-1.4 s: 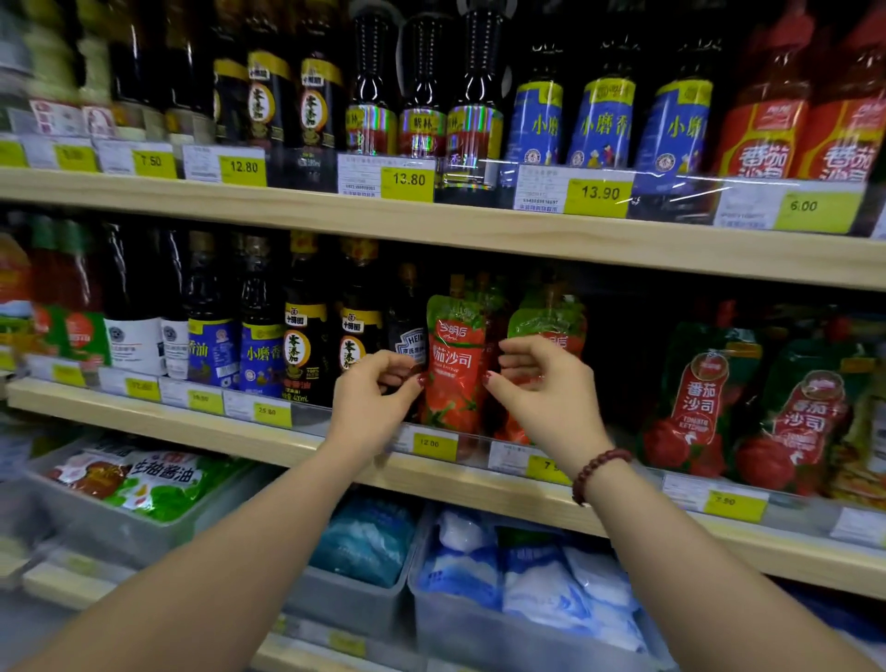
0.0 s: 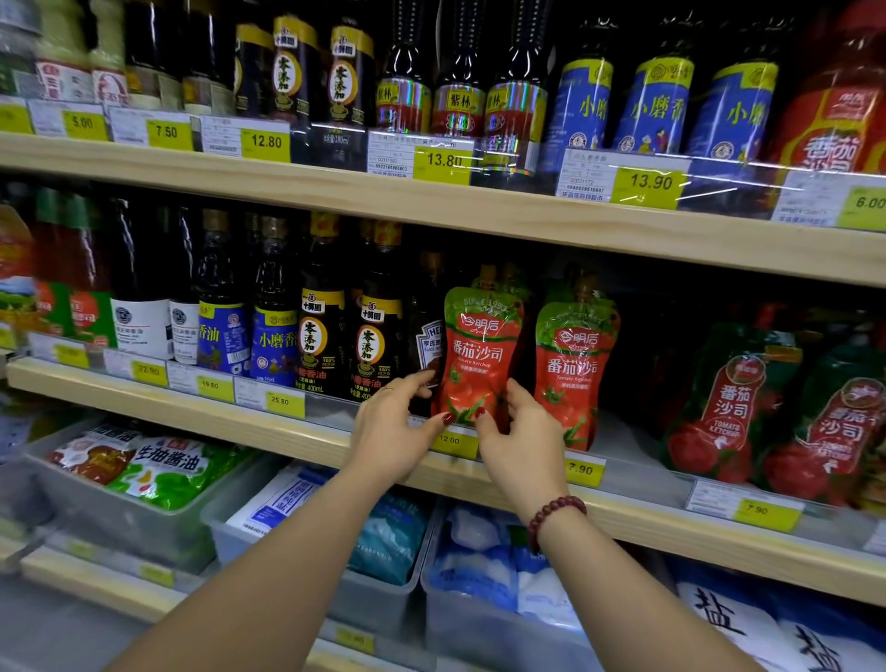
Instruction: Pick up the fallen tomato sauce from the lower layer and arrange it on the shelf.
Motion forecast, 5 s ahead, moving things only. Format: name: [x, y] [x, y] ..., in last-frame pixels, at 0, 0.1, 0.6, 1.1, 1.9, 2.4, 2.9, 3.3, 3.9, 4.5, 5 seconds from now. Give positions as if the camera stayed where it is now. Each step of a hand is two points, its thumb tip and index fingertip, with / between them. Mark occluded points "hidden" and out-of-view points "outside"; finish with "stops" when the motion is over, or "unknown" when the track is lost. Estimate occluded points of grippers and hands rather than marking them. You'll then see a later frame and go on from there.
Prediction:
dark green ketchup pouch: [728, 402] [728, 402] [728, 402] [728, 402] [728, 402] [728, 402] [728, 402] [736, 399] [740, 402] [751, 402] [751, 402]
left hand: [446, 413]/[433, 367] [446, 412]/[439, 371] [451, 409]/[442, 383] [585, 398]/[538, 356] [574, 402]/[538, 347] [597, 423]/[547, 339] [599, 422]/[571, 355] [743, 444]/[708, 360] [733, 461]/[717, 354] [810, 469]/[811, 397] [842, 475]/[800, 391]
right hand: [481, 405]/[506, 369] [482, 403]/[504, 367] [569, 411]/[576, 376] [601, 463]/[626, 479] [602, 466]/[623, 482] [603, 469]/[625, 483] [650, 460]/[657, 450] [774, 442]/[802, 404] [751, 438]/[769, 397] [877, 455]/outside [837, 467]/[860, 421]

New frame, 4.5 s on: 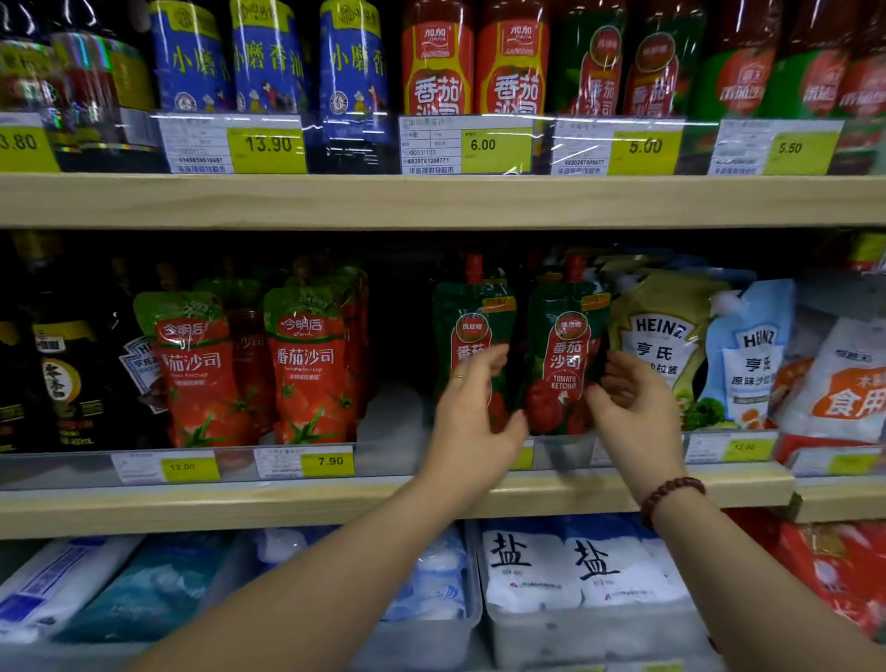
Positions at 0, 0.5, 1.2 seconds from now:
left hand: [522, 409]/[513, 341] [564, 404]/[531, 333] [561, 382]/[523, 337]
right hand: [585, 380]/[604, 346] [566, 397]/[589, 349] [608, 432]/[607, 442]

